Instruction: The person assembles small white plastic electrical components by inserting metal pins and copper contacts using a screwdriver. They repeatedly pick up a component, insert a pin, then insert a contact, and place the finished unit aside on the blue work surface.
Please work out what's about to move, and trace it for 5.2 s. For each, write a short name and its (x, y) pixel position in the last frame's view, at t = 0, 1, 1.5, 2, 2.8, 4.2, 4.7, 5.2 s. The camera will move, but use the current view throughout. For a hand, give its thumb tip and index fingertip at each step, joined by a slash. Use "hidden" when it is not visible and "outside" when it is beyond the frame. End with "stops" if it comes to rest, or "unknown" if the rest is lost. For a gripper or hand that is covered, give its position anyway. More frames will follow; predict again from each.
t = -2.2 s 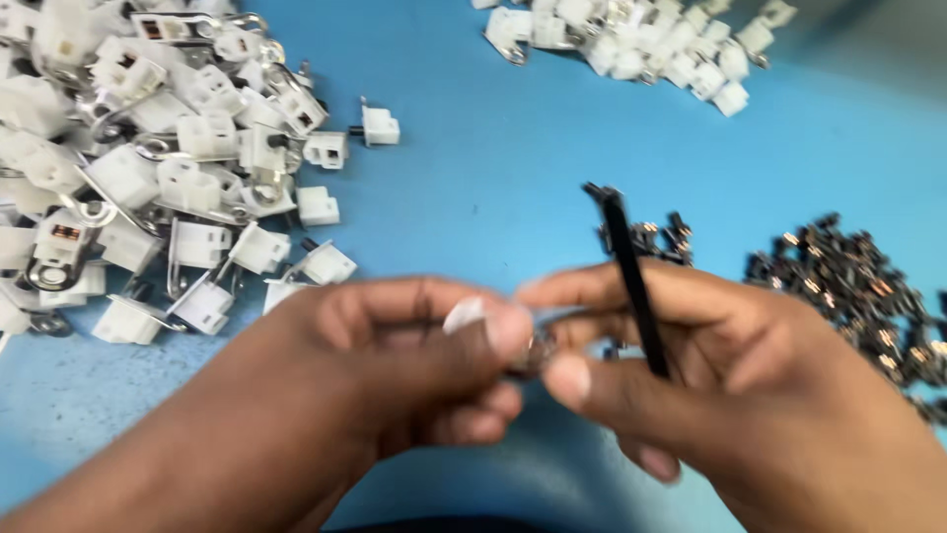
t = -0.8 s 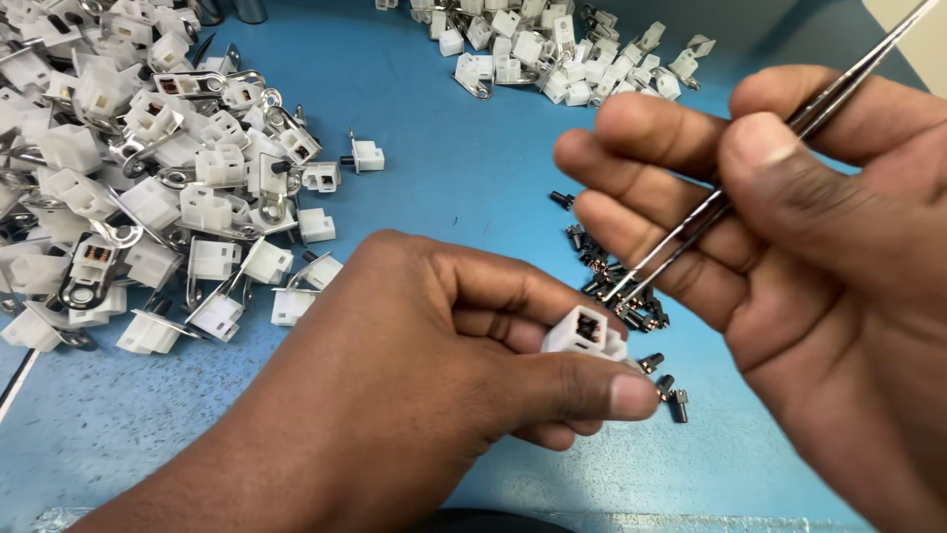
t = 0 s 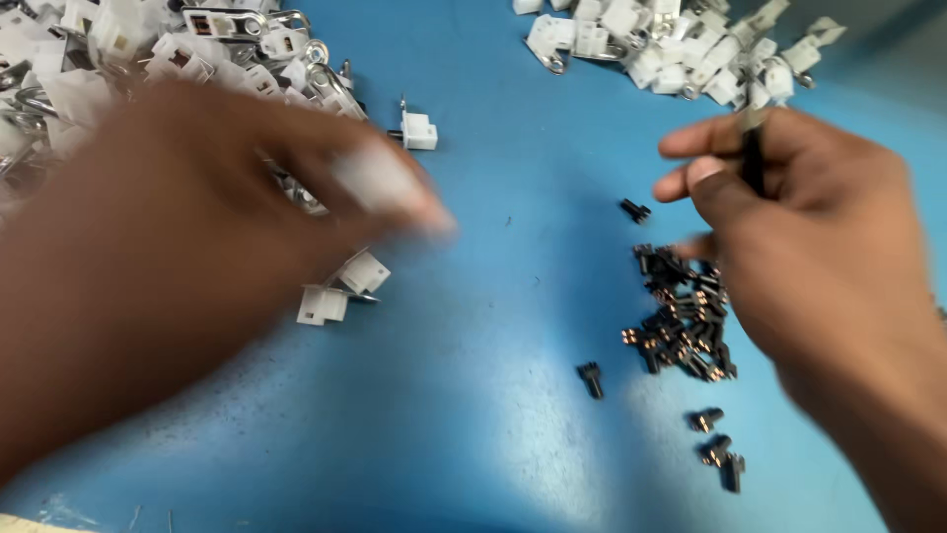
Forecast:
metal tweezers: (753, 160) outside (820, 280) outside hidden outside outside (828, 259)
white plastic housing with metal tab: hidden (630, 194) (691, 360) (752, 395) hidden hidden hidden hidden
white plastic housing with metal tab: hidden hidden hidden hidden (644, 60) (768, 358) (759, 391) (629, 397)
black pin with copper contact: (635, 210) (748, 194) (754, 273) (763, 385) hidden hidden hidden hidden
black pin with copper contact: (732, 472) (732, 472) (732, 472) (732, 472) (732, 472) hidden (742, 353) hidden
left hand: (406, 225)/(401, 224) (653, 229)/(622, 206) (773, 423)/(731, 376) (804, 477)/(738, 449) (160, 7)/outside (837, 433)/(767, 395) (804, 468)/(758, 422) (621, 421)/(604, 405)
right hand: (680, 182)/(669, 172) (802, 165)/(758, 200) (759, 268)/(724, 266) outside (653, 37)/(666, 17) (853, 382)/(852, 357) outside (783, 267)/(744, 251)

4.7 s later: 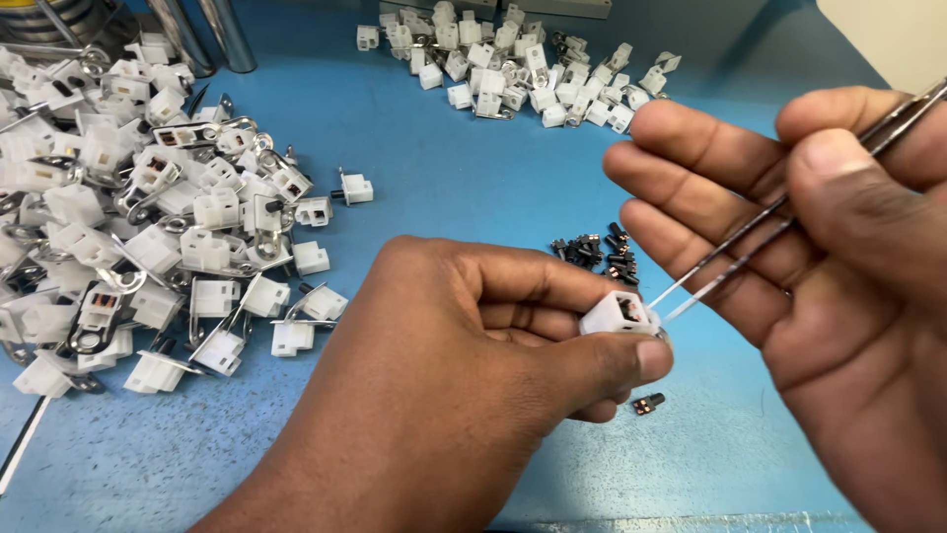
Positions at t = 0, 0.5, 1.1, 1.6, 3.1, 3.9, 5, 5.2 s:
metal tweezers: (806, 195) (637, 215) (465, 65) (460, 70) (754, 339) (759, 207) (549, 103) (659, 320)
white plastic housing with metal tab: (620, 318) (553, 366) hidden hidden hidden hidden hidden hidden
white plastic housing with metal tab: hidden hidden hidden hidden hidden hidden (507, 150) (529, 366)
black pin with copper contact: (648, 403) (648, 403) (648, 403) (648, 403) (644, 346) (599, 345) hidden hidden
left hand: (651, 359)/(634, 347) (547, 383)/(539, 381) (99, 153)/(36, 163) (428, 206)/(412, 173) (611, 397)/(593, 379) (631, 401)/(593, 395) (361, 200)/(343, 179) (533, 362)/(543, 356)
right hand: (838, 157)/(800, 136) (609, 227)/(592, 226) (476, 108)/(488, 84) (474, 126)/(478, 95) (662, 357)/(651, 325) (775, 177)/(739, 161) (522, 175)/(518, 144) (597, 383)/(587, 331)

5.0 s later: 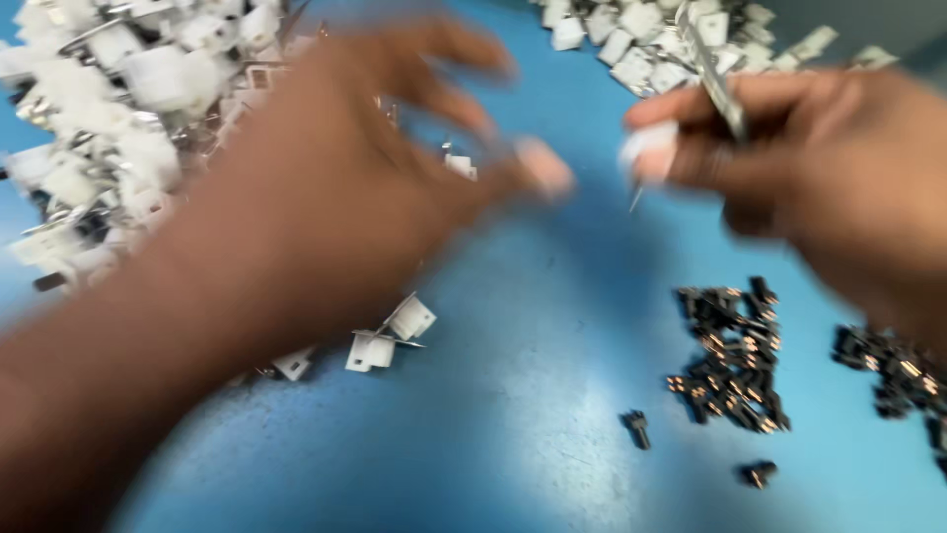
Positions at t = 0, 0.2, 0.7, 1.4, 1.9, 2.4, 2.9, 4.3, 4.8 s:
metal tweezers: (725, 101) (800, 416) (941, 429) outside outside (699, 50) (658, 290) (667, 321) (792, 388)
white plastic housing with metal tab: (647, 150) (630, 437) outside (743, 527) (743, 513) hidden hidden hidden hidden
white plastic housing with metal tab: hidden hidden hidden hidden hidden hidden (547, 313) (546, 449) (651, 412)
black pin with copper contact: (758, 474) (770, 456) (800, 413) outside hidden hidden hidden hidden hidden
left hand: (476, 201)/(453, 161) (680, 491)/(665, 449) outside outside outside (236, 62)/(179, 59) (583, 306)/(555, 318) (596, 509)/(561, 463) (704, 462)/(657, 442)
right hand: (661, 187)/(660, 143) (699, 466)/(692, 391) (810, 437)/(795, 388) (946, 475)/(888, 421) outside/(934, 390) (663, 99)/(687, 70) (618, 335)/(614, 284) (618, 339)/(608, 332) (732, 377)/(681, 373)

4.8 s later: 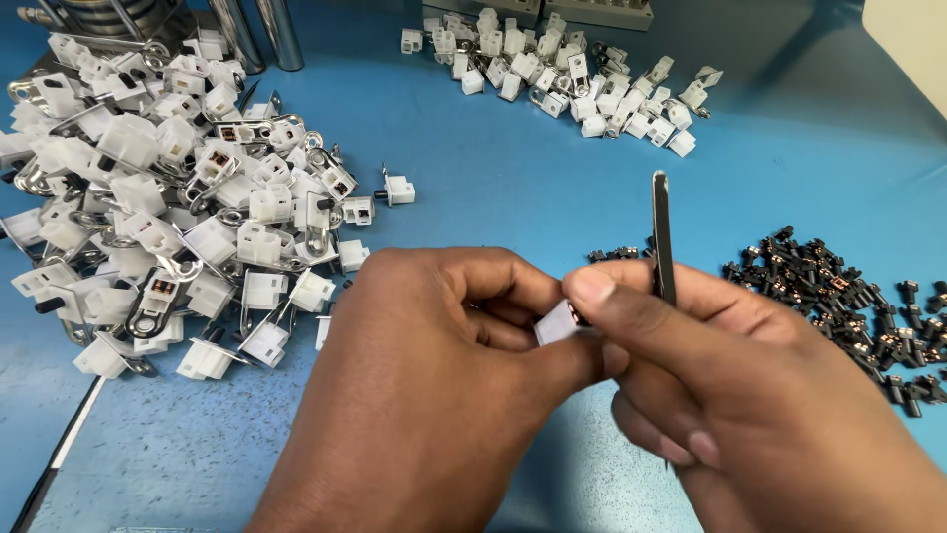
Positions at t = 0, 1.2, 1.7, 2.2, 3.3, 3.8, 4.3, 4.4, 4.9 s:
metal tweezers: (666, 296) (594, 88) (634, 96) (632, 328) (803, 166) (686, 172) (600, 99) (580, 95) (671, 321)
white plastic housing with metal tab: (561, 326) (244, 147) hidden hidden hidden hidden hidden hidden hidden
white plastic housing with metal tab: hidden hidden (539, 128) (520, 364) (592, 330) (551, 320) (119, 128) hidden hidden
left hand: (600, 348)/(573, 352) (289, 182)/(275, 182) (423, 146)/(416, 196) (564, 391)/(527, 380) (647, 385)/(603, 372) (611, 349)/(601, 324) (177, 154)/(144, 139) (169, 146)/(137, 139) (578, 366)/(567, 389)
right hand: (619, 294)/(594, 311) (575, 122)/(581, 117) (590, 161)/(595, 153) (628, 360)/(637, 337) (854, 127)/(825, 92) (582, 177)/(588, 154) (578, 126)/(608, 111) (571, 122)/(604, 99) (624, 342)/(623, 339)

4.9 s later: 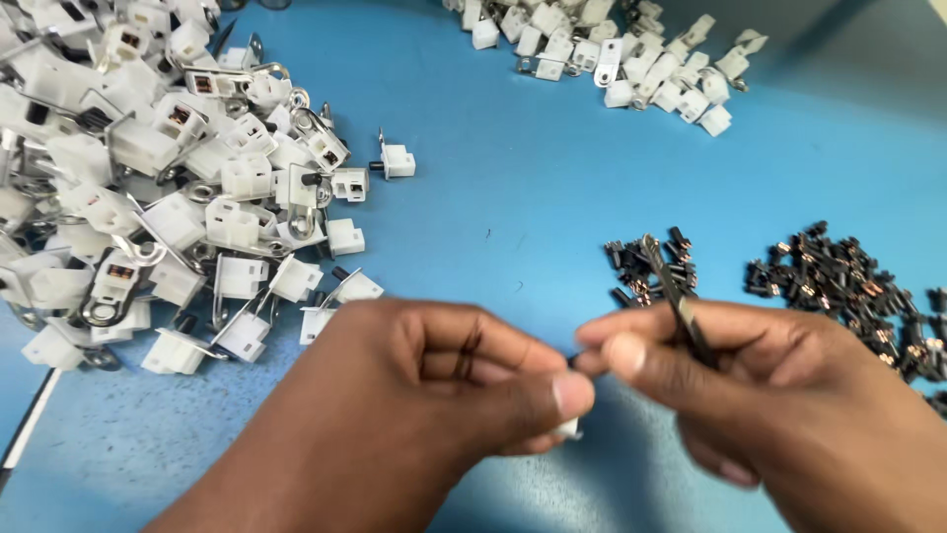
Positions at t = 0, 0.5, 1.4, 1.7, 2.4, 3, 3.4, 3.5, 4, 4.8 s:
metal tweezers: (687, 318) (623, 292) (652, 281) (723, 269) (650, 274) (640, 273) (779, 264) (803, 260) (739, 281) (780, 365)
white plastic housing with metal tab: (567, 426) (501, 417) (538, 313) (544, 322) (513, 317) (507, 360) (560, 362) (568, 372) (536, 326) (564, 423)
black pin with copper contact: hidden hidden (567, 359) (566, 358) (539, 342) (552, 326) (623, 300) (631, 306) (644, 327) (623, 346)
small copper contact: hidden hidden hidden hidden hidden hidden (641, 260) (657, 258) (658, 322) (639, 344)
left hand: (594, 383)/(575, 397) (515, 367)/(521, 394) (555, 349)/(570, 325) (551, 352)/(566, 349) (547, 360)/(538, 335) (526, 310)/(557, 317) (586, 300)/(631, 291) (601, 308)/(638, 296) (592, 342)/(590, 297) (598, 350)/(595, 367)
right hand: (635, 339)/(632, 332) (599, 342)/(604, 331) (633, 308)/(635, 295) (663, 302)/(670, 300) (620, 299)/(622, 291) (617, 295)/(623, 290) (703, 275)/(663, 260) (719, 267)/(662, 259) (721, 290)/(637, 313) (683, 372)/(683, 322)

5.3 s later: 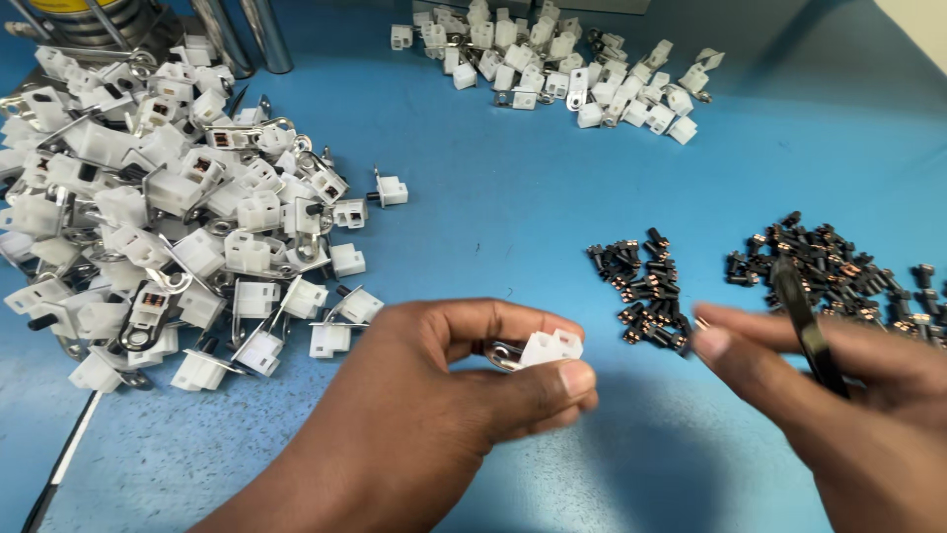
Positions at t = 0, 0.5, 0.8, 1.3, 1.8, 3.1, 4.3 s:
metal tweezers: (812, 341) (659, 409) (806, 232) (730, 213) (596, 101) (668, 248) (717, 104)
white plastic housing with metal tab: (547, 351) (547, 328) (579, 330) (565, 344) hidden hidden hidden
white plastic housing with metal tab: hidden hidden hidden hidden (590, 116) (533, 283) (287, 157)
black pin with copper contact: (700, 324) (643, 323) (596, 321) hidden hidden hidden hidden
left hand: (592, 372)/(582, 358) (587, 358)/(565, 339) (611, 376)/(585, 345) (606, 372)/(572, 363) (193, 146)/(162, 111) (573, 288)/(573, 317) (300, 186)/(300, 190)
right hand: (705, 355)/(708, 332) (626, 365)/(603, 295) (801, 208)/(761, 175) (631, 229)/(620, 218) (586, 128)/(613, 107) (615, 271)/(614, 248) (685, 131)/(684, 120)

